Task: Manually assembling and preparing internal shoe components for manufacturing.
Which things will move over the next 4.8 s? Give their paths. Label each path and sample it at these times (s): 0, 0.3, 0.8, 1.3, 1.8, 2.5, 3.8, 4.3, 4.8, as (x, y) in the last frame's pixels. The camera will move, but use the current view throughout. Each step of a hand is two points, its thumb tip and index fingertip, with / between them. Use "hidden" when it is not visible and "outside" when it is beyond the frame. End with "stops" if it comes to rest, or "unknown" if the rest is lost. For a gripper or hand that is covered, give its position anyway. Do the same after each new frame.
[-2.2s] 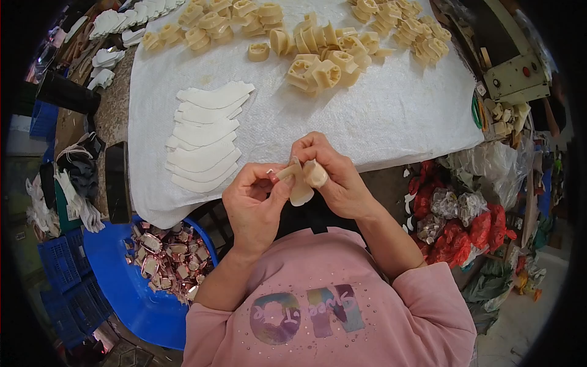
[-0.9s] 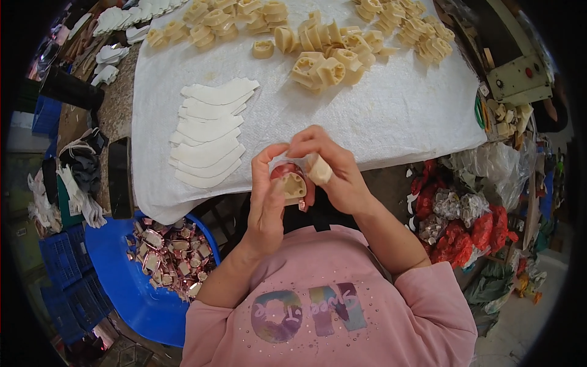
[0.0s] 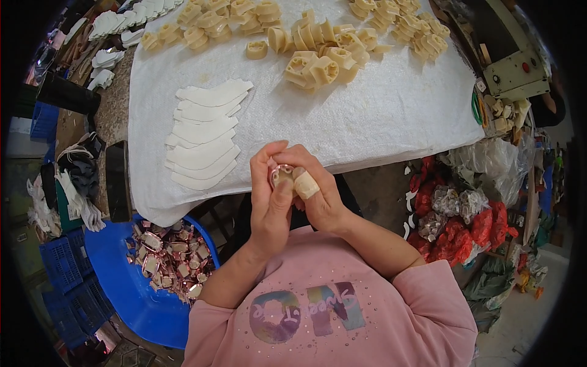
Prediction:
beige shoe heel with metallic pink cover: (283, 176) (278, 173) (288, 173) (298, 182) (293, 178) (239, 180) hidden hidden hidden
left hand: (278, 177)/(278, 144) (235, 173)/(268, 132) (293, 187)/(282, 155) (303, 188)/(286, 166) (305, 173)/(281, 166) (251, 182)/(223, 173) (197, 168)/(187, 153) (204, 159)/(192, 146) (204, 158)/(195, 147)
right hand: (293, 180)/(276, 160) (297, 165)/(289, 142) (302, 153)/(295, 153) (308, 158)/(300, 161) (310, 151)/(292, 152) (298, 133)/(275, 134) (215, 126)/(201, 119) (195, 130)/(188, 126) (198, 132)/(186, 126)

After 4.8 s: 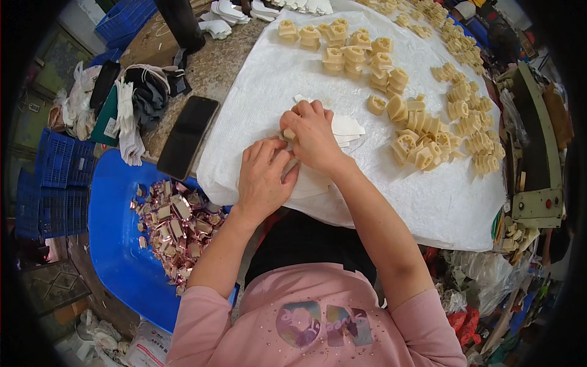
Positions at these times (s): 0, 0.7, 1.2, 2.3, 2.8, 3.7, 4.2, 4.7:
beige plastic shoe heel: hidden hidden hidden hidden (393, 181) (411, 190) (410, 212) (378, 230)
curved white and metallic pink heel cover: hidden (373, 194) (358, 182) (387, 162) (368, 159) (383, 195) (350, 188) (352, 205)
stack of beige plastic heels: (405, 146) (405, 146) (403, 146) (387, 146) stops
left hand: (291, 169)/(291, 155) (345, 200)/(352, 178) (355, 175)/(364, 178) (381, 151)/(386, 153) (367, 161)/(376, 165) (383, 195)/(385, 194) (342, 181)/(356, 180) (356, 207)/(373, 201)
right hand: (293, 142)/(288, 130) (366, 194)/(371, 182) (406, 171)/(416, 151) (399, 172)/(424, 165) (394, 195)/(396, 178) (416, 203)/(421, 183) (402, 221)/(423, 206) (380, 228)/(395, 224)

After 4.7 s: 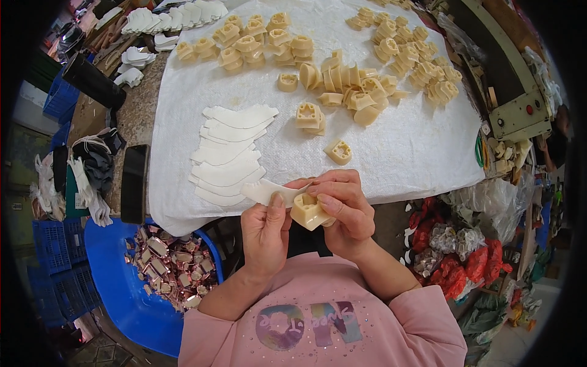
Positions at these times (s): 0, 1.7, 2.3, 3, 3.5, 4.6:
curved white and metallic pink heel cover: (275, 194) (299, 201) (309, 198) (321, 194) (310, 201) (322, 198)
left hand: (277, 195)/(302, 181) (296, 211)/(298, 194) (312, 211)/(304, 212) (298, 219)/(296, 218) (308, 224)/(312, 219) (304, 206)/(299, 202)
right hand: (318, 206)/(320, 200) (318, 207)/(316, 202) (316, 221)/(311, 217) (335, 201)/(326, 192) (334, 211)/(321, 202) (321, 201)/(313, 184)

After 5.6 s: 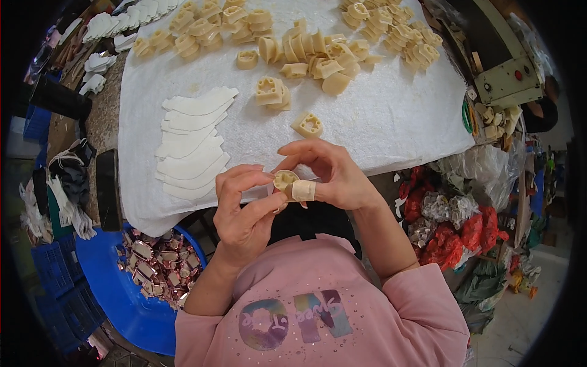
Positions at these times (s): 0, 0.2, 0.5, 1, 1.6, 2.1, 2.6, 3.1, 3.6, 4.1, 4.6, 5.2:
beige plastic shoe heel: (285, 183) (285, 182) (275, 190) (288, 205) (274, 183) (269, 180) (276, 184) (274, 189) (277, 179) (269, 179) (262, 183) (207, 191)
curved white and metallic pink heel cover: (272, 186) (270, 188) (266, 177) (266, 178) (266, 179) (259, 177) (266, 199) (263, 194) (281, 193) (273, 193) (265, 179) (208, 184)
left hand: (280, 198)/(280, 197) (269, 197)/(273, 163) (270, 190)/(271, 154) (270, 197)/(278, 161) (263, 182)/(261, 149) (267, 205)/(253, 143) (286, 197)/(272, 165) (286, 196)/(273, 171) (293, 180)/(267, 164) (281, 177)/(256, 167) (273, 192)/(264, 182) (191, 198)/(198, 183)
right hand: (292, 190)/(280, 152) (289, 196)/(284, 158) (279, 197)/(277, 167) (275, 183)/(270, 187) (282, 183)/(264, 162) (281, 178)/(287, 158) (290, 161)/(282, 168) (280, 175)/(281, 174) (288, 153)/(277, 157) (277, 162)/(269, 158) (271, 188)/(266, 169) (254, 165)/(248, 151)

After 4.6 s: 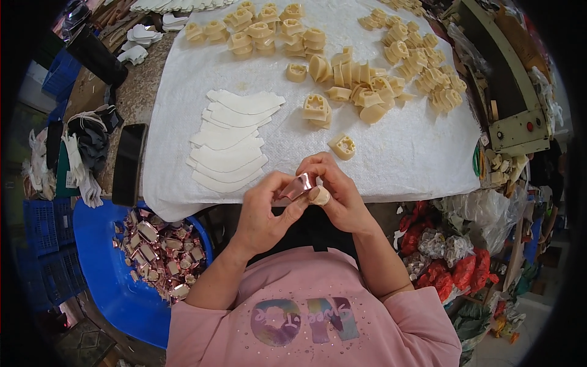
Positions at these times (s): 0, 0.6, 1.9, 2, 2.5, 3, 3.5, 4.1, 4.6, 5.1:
beige plastic shoe heel: (295, 190) (238, 187) hidden hidden hidden hidden hidden hidden hidden hidden
beige plastic shoe heel: (342, 146) (342, 146) (342, 146) (342, 146) (341, 149) (341, 152) (352, 163) (310, 199) (302, 189) (301, 187)
curved white and metallic pink heel cover: (298, 186) (241, 181) hidden hidden hidden hidden hidden hidden hidden hidden
curved white and metallic pink heel cover: hidden hidden (206, 163) (213, 164) (323, 158) (281, 178) (282, 172) (273, 185) (275, 189) (289, 190)
left hand: (305, 199)/(296, 189) (221, 190)/(230, 178) (213, 177)/(192, 141) (213, 178)/(202, 148) (242, 182)/(238, 149) (275, 176)/(286, 166) (262, 170)/(282, 159) (276, 187)/(298, 173) (278, 190)/(295, 174) (284, 191)/(287, 182)
right hand: (304, 195)/(300, 177) (290, 171)/(287, 157) (234, 161)/(219, 156) (253, 165)/(235, 157) (335, 156)/(336, 146) (344, 160)/(342, 140) (356, 172)/(356, 149) (317, 195)/(323, 187) (308, 186)/(317, 178) (318, 202)/(314, 201)

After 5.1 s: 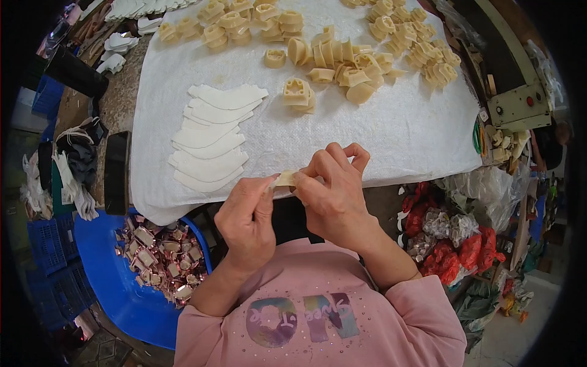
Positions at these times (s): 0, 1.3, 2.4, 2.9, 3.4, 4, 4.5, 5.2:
beige plastic shoe heel: (286, 180) (286, 188) (297, 184) (297, 199) (306, 193) (316, 209) (322, 219) (315, 225)
curved white and metallic pink heel cover: (274, 183) (280, 201) (307, 185) (307, 181) (306, 177) (327, 213) (323, 207) hidden
left hand: (268, 186)/(272, 175) (282, 192)/(281, 190) (289, 194)/(290, 192) (296, 201)/(290, 207) (301, 192)/(295, 186) (316, 217)/(312, 214) (317, 216)/(324, 178) (308, 212)/(309, 170)
right hand: (308, 193)/(302, 193) (295, 199)/(297, 188) (313, 187)/(302, 179) (303, 194)/(296, 176) (310, 187)/(308, 177) (330, 207)/(317, 186) (324, 230)/(327, 205) (306, 201)/(294, 201)

